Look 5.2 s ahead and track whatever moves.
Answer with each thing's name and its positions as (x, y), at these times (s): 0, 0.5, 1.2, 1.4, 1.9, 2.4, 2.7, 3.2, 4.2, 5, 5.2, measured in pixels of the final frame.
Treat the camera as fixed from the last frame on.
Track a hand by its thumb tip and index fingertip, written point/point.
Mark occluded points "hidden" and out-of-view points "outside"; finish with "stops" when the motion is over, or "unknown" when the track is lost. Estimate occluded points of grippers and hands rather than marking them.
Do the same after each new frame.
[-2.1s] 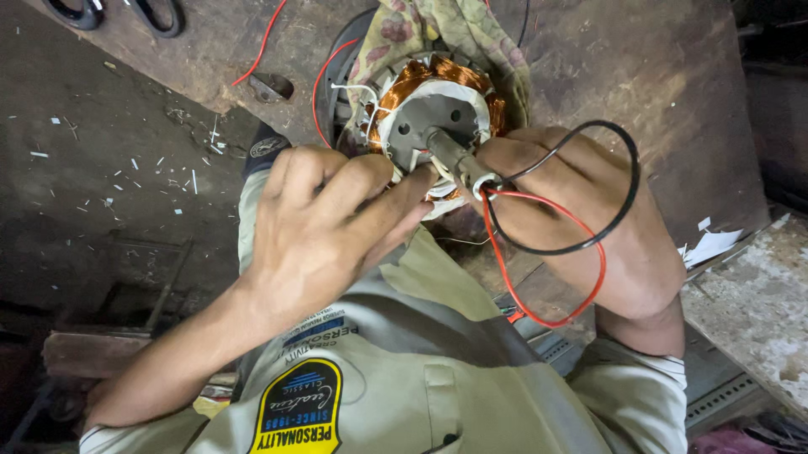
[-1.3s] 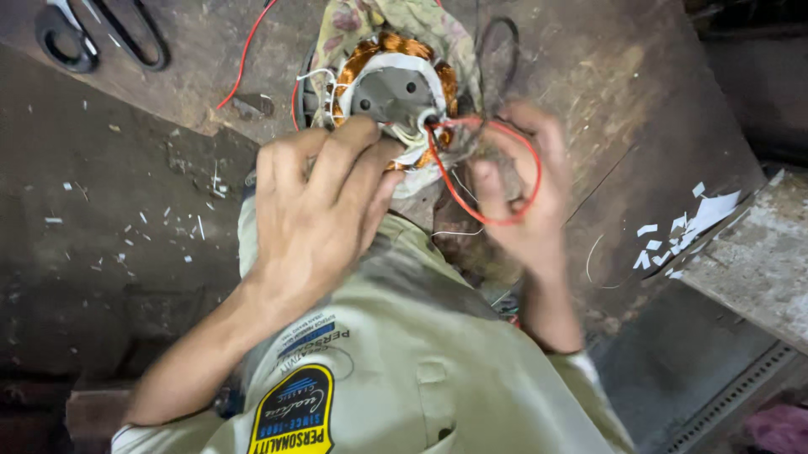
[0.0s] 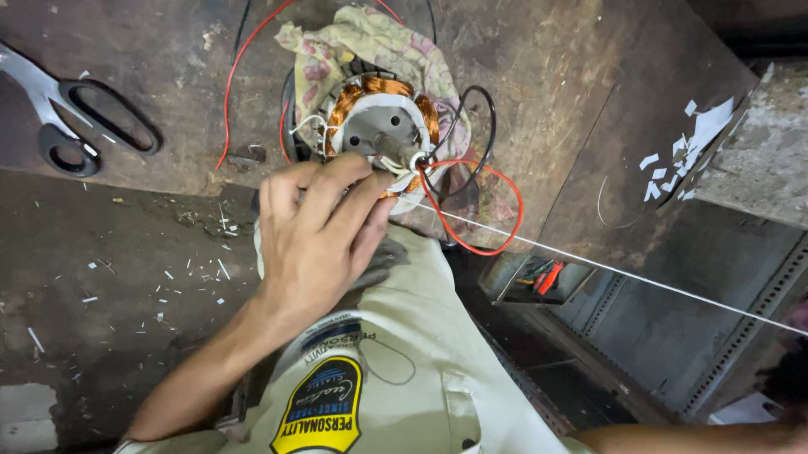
copper-wound fan stator with shaft and leads: (381, 136) (383, 129) (396, 110) (399, 102) (401, 109) (395, 102) (398, 98) (398, 107) (406, 120) (406, 129) (410, 128)
white binding thread: (600, 266) (609, 247) (543, 169) (554, 175) (473, 192) (464, 181) (460, 178) (506, 190) (495, 220) (468, 274) (514, 268)
thin copper wire needle: hidden hidden (482, 134) (484, 141) (477, 139) (469, 138) (467, 142) (462, 149) hidden hidden hidden
left hand: (387, 206)/(386, 174) (384, 201)/(394, 163) (403, 174)/(397, 147) (401, 164)/(388, 135) (391, 177)/(403, 143) (379, 183)/(397, 140) (398, 160)/(384, 121) (402, 169)/(391, 132) (406, 195)/(400, 156) (408, 200)/(405, 166) (408, 196)/(404, 157)
right hand: (757, 346)/(760, 345) (676, 254)/(689, 247) (520, 162)/(523, 101) (531, 191)/(526, 131) (465, 182)/(480, 169) (477, 164)/(486, 150) (478, 181)/(488, 162) (474, 184)/(478, 164) (499, 197)/(503, 204) (433, 253)/(442, 253) (500, 225)/(517, 226)

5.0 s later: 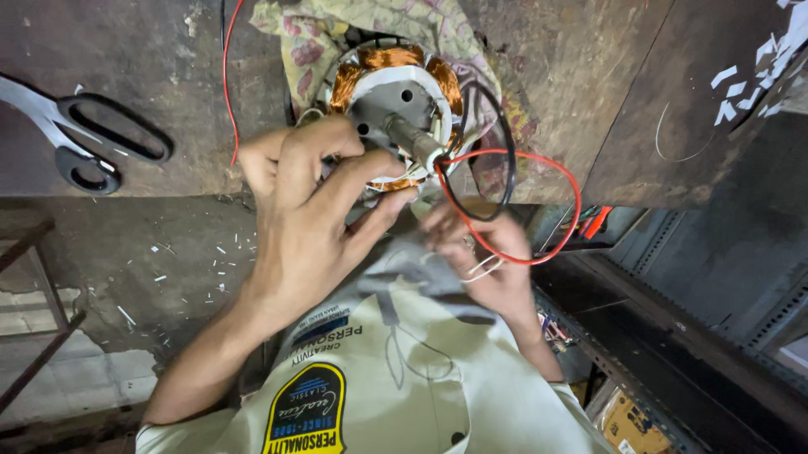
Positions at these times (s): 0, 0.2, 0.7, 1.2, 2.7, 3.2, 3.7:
copper-wound fan stator with shaft and leads: (393, 117) (397, 117) (403, 119) (411, 118) (405, 122) (410, 107) (362, 77)
white binding thread: (484, 267) (532, 266) (421, 183) (442, 192) (487, 234) (456, 199) hidden
left hand: (406, 197)/(394, 166) (406, 193)/(391, 157) (411, 194)/(381, 146) (414, 200)/(392, 151) (412, 193)/(392, 166) (415, 191)/(373, 134) (394, 130)/(336, 44)
right hand: (444, 246)/(455, 244) (515, 217)/(538, 215) (461, 210)/(468, 207) (460, 190)/(461, 206) (468, 185)/(482, 195) (483, 196)/(473, 192) (463, 202)/(461, 168)

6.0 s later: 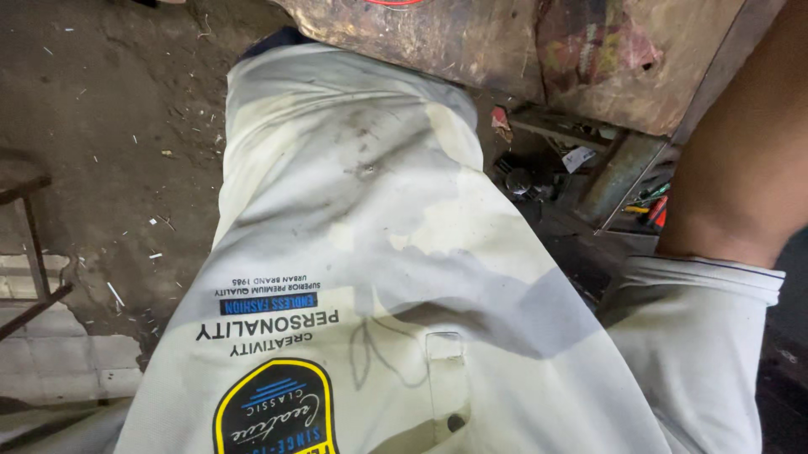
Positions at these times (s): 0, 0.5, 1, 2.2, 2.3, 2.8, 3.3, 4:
white binding thread: hidden (596, 178) (399, 121) (494, 89) (560, 107) (460, 96) outside (442, 26)

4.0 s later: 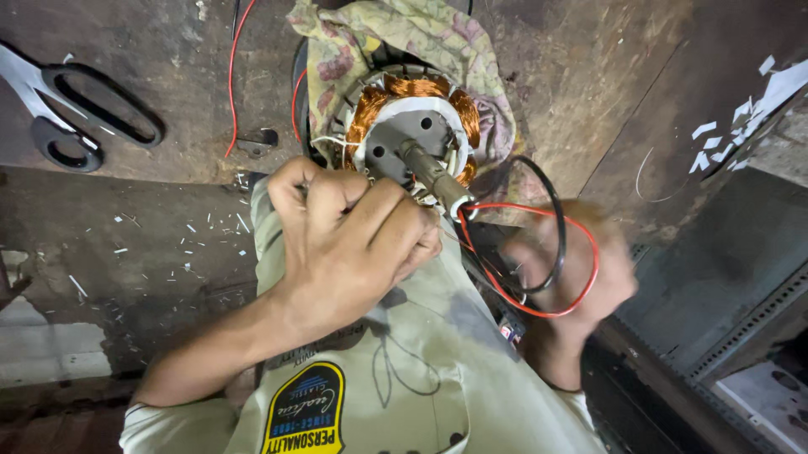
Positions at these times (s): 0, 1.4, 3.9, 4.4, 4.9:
copper-wound fan stator with shaft and leads: (409, 141) (348, 60) hidden (390, 128) (409, 141)
white binding thread: (461, 242) hidden (536, 322) (446, 272) (465, 281)
left hand: (408, 226)/(407, 224) (373, 121)/(293, 34) unknown
right hand: (512, 240)/(535, 228) (565, 284)/(529, 262) (523, 236)/(536, 224) (479, 212)/(496, 205) (496, 213)/(512, 209)

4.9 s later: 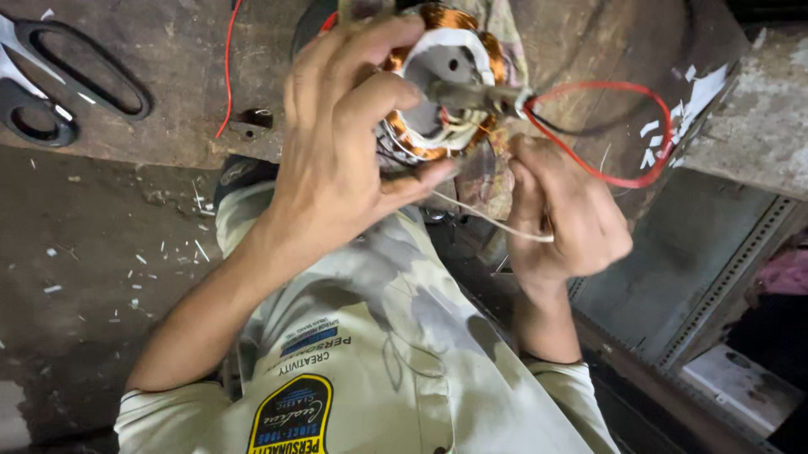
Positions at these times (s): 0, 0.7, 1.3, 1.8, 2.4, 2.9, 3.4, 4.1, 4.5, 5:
copper-wound fan stator with shaft and leads: (439, 86) (455, 93) (451, 139) (424, 144) (437, 145) (452, 139) (458, 141) (461, 138) (469, 131) (467, 94)
white binding thread: (490, 219) (473, 221) (454, 199) (446, 187) (438, 174) (447, 163) (474, 139) (462, 144) (475, 146) (425, 192)
left hand: (443, 165)/(407, 97) (447, 168)/(439, 118) (436, 184)/(441, 121) (443, 152)/(419, 127) (439, 158)/(430, 126) (442, 168)/(444, 143) (449, 168)/(457, 142) (450, 164)/(454, 138) (453, 164)/(459, 138) (454, 166)/(450, 126)
right hand: (516, 152)/(532, 144) (500, 153)/(503, 134) (522, 177)/(503, 136) unknown

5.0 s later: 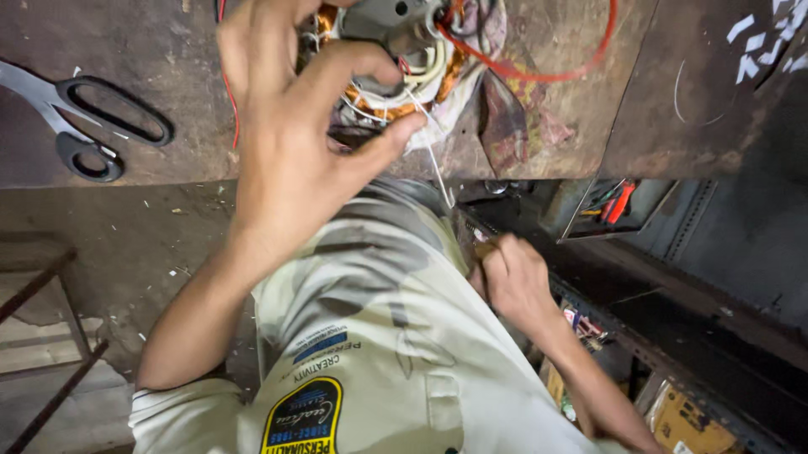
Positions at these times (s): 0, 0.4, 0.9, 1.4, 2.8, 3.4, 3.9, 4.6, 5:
copper-wound fan stator with shaft and leads: (389, 44) (368, 31) (361, 44) (357, 53) (373, 43) (357, 47) (367, 46) (317, 50) (292, 66)
white binding thread: (436, 164) (456, 197) (416, 187) (392, 152) (407, 138) (392, 137) (398, 125) (468, 154) (550, 180)
thin copper wire needle: hidden hidden hidden hidden hidden (405, 148) (450, 172) (502, 200) (669, 231)
left hand: (405, 128)/(375, 84) (397, 125)/(365, 83) (387, 140)/(356, 99) (372, 148)/(351, 110) (376, 148)/(363, 101) (368, 139)/(364, 98) (373, 141)/(366, 102) (353, 127)/(321, 104) (320, 156)/(288, 125)
right hand: (476, 267)/(481, 255) (495, 287)/(502, 286) (419, 247)/(400, 249) (475, 194)/(450, 216) (402, 148)/(416, 175) (391, 151)/(404, 165) (404, 141)/(432, 165) (555, 206)/(543, 204) (711, 219)/(715, 206)

